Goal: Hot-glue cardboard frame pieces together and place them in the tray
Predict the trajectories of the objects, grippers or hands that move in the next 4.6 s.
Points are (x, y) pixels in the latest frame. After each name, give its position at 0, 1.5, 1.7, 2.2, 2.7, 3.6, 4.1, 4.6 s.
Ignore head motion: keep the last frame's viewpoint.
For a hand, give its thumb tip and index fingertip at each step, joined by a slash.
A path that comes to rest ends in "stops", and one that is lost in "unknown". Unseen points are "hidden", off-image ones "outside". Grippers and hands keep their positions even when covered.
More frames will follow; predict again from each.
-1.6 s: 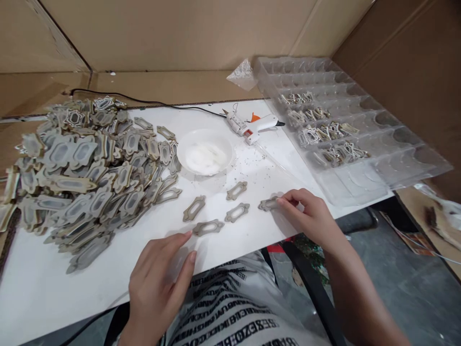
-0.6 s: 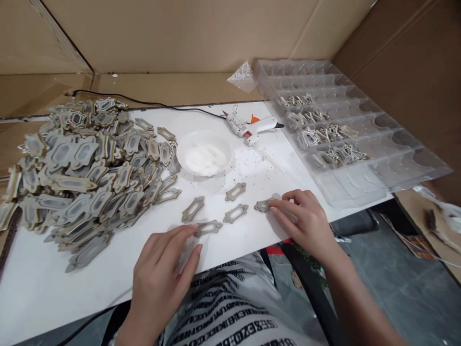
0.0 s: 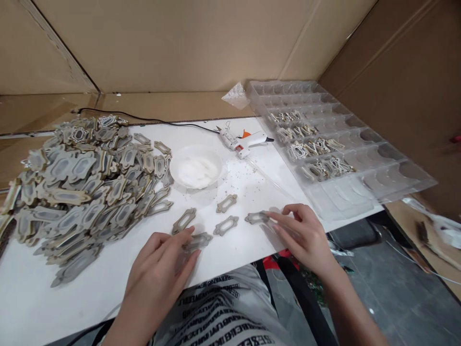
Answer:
white hot glue gun: (245, 142) (242, 106) (276, 78) (250, 114) (243, 130) (230, 197) (227, 198) (228, 200)
gray cardboard frame piece: (197, 241) (172, 192) (156, 167) (191, 172) (200, 175) (143, 161) (144, 163) (142, 166)
left hand: (193, 249)/(194, 231) (170, 197)/(150, 207) (160, 170)/(135, 158) (191, 176)/(174, 171) (202, 179)/(194, 195) (140, 165)/(138, 194) (141, 166)/(139, 195) (139, 169)/(135, 198)
right hand: (276, 222)/(267, 213) (250, 124)/(243, 118) (265, 105)/(255, 100) (209, 151)/(212, 131) (205, 170)/(209, 170) (217, 198)/(209, 200) (217, 191)/(207, 201) (219, 191)/(210, 204)

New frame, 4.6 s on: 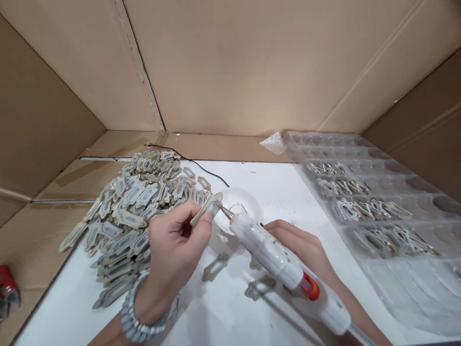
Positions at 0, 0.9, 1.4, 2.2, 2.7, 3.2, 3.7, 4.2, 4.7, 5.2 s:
white hot glue gun: (279, 261) (288, 257) (321, 211) (312, 211) (319, 213) (310, 248) (287, 264) (287, 264) (286, 261) (288, 256)
gray cardboard frame piece: (207, 210) (207, 210) (245, 234) (258, 246) (266, 255) (208, 214) stops
left hand: (205, 212)/(196, 239) (205, 213)/(198, 240) (249, 233)/(242, 253) (262, 235)/(262, 260) (268, 249)/(275, 252) (218, 219)/(209, 207) (216, 219)/(209, 210) (215, 225)/(209, 215) stops
right hand: (267, 244)/(257, 258) (267, 243)/(274, 263) (277, 222)/(280, 223) (270, 231)/(275, 227) (277, 227)/(278, 223) (272, 248)/(283, 255) (274, 264)/(280, 275) (274, 265)/(273, 275) (271, 257)/(280, 276) (267, 252)/(282, 271)

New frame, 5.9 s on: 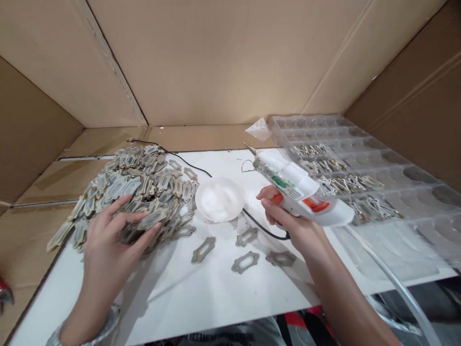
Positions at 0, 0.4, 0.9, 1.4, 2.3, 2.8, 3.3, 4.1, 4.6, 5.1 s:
white hot glue gun: (295, 189) (294, 188) (293, 185) (290, 209) (252, 235) (251, 233) (252, 230) (262, 212) (274, 201) (280, 206)
gray cardboard frame piece: (151, 220) (132, 212) (132, 211) hidden hidden hidden hidden hidden hidden hidden
gray cardboard frame piece: (204, 249) (204, 249) (204, 250) (182, 191) (187, 196) (187, 195) (187, 194) (200, 203) (232, 224) (235, 242)
left hand: (155, 219)/(146, 216) (133, 213)/(122, 211) (200, 256)/(201, 246) (182, 193)/(176, 182) (188, 201)/(171, 215) (189, 198)/(179, 207) (188, 199)/(177, 206) (198, 213)/(171, 220) (230, 235)/(204, 227) (224, 220)/(246, 234)
right hand: (261, 199)/(269, 208) (260, 200)/(266, 206) (260, 198)/(262, 201) (252, 215)/(261, 218) (246, 230)/(241, 238) (245, 229)/(239, 241) (250, 231)/(247, 243) (243, 218)/(248, 222) (237, 231)/(230, 212) unknown

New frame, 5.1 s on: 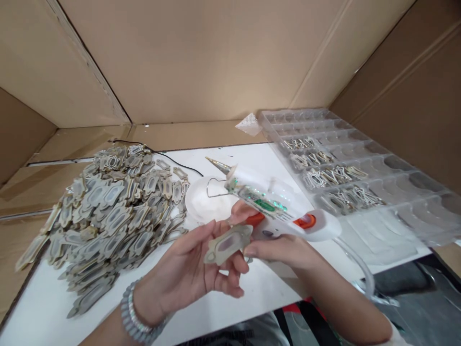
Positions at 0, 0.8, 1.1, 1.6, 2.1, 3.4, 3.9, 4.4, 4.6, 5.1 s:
white hot glue gun: (272, 204) (286, 215) (256, 242) (252, 240) (252, 239) (273, 206) (279, 203) (276, 200) (280, 198) (270, 201)
gray cardboard frame piece: (228, 245) (135, 209) (140, 217) (137, 225) (134, 227) (127, 211) (95, 218) (91, 218) (91, 218) hidden
gray cardboard frame piece: (240, 263) (240, 263) (240, 263) (240, 263) (240, 263) (240, 263) (240, 263) (240, 263) (242, 260) (197, 230)
left hand: (216, 222)/(239, 235) (166, 216)/(154, 195) (167, 219)/(157, 196) (175, 224)/(169, 202) (176, 224)/(167, 205) (149, 212)/(141, 195) (114, 207)/(81, 185) (230, 275)/(231, 250) (238, 274)/(239, 259) (188, 234)/(196, 221)

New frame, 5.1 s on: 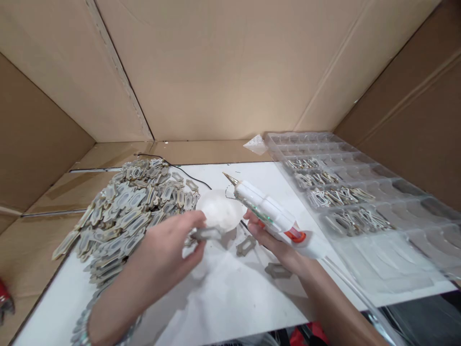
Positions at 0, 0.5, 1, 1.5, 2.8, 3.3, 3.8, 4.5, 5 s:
white hot glue gun: (272, 212) (246, 243) (243, 243) (244, 243) (256, 219) (268, 211) (258, 225) (245, 242) (243, 240)
gray cardboard frame piece: (207, 234) (180, 206) (180, 210) (181, 211) (201, 219) (231, 235) (232, 251) (178, 203) (181, 209)
left hand: (199, 237)/(206, 226) (178, 213)/(176, 204) (182, 217)/(173, 220) (185, 218)/(173, 223) (198, 233)/(169, 224) (225, 243)/(216, 227) (225, 242)/(239, 236) (185, 211)/(172, 197) (189, 216)/(180, 203)
right hand: (245, 223)/(252, 228) (241, 245)/(240, 248) (245, 246)/(241, 249) (245, 245)/(245, 251) (235, 232)/(234, 228) (238, 238)/(233, 228) unknown

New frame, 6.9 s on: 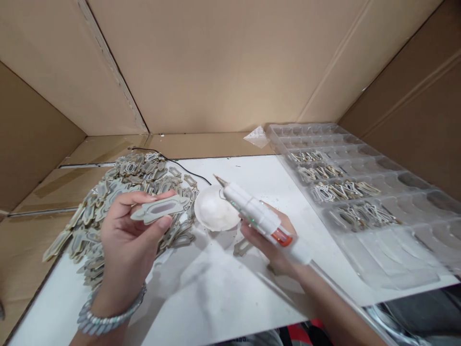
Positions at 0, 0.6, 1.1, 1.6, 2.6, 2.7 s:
white hot glue gun: (261, 218) (275, 207) (280, 210) (276, 211) (279, 204) (279, 205)
gray cardboard frame piece: (160, 209) (111, 203) (124, 307) (114, 202) hidden hidden
left hand: (175, 215)/(153, 202) (129, 207)/(81, 192) (149, 296)/(58, 323) (132, 202)/(91, 204) (240, 254)/(240, 251) (239, 255)/(241, 252)
right hand: (240, 225)/(247, 231) (249, 214)/(248, 221) (248, 218)/(248, 216) (248, 216)/(247, 216) (254, 213)/(253, 218) (254, 213)/(253, 218)

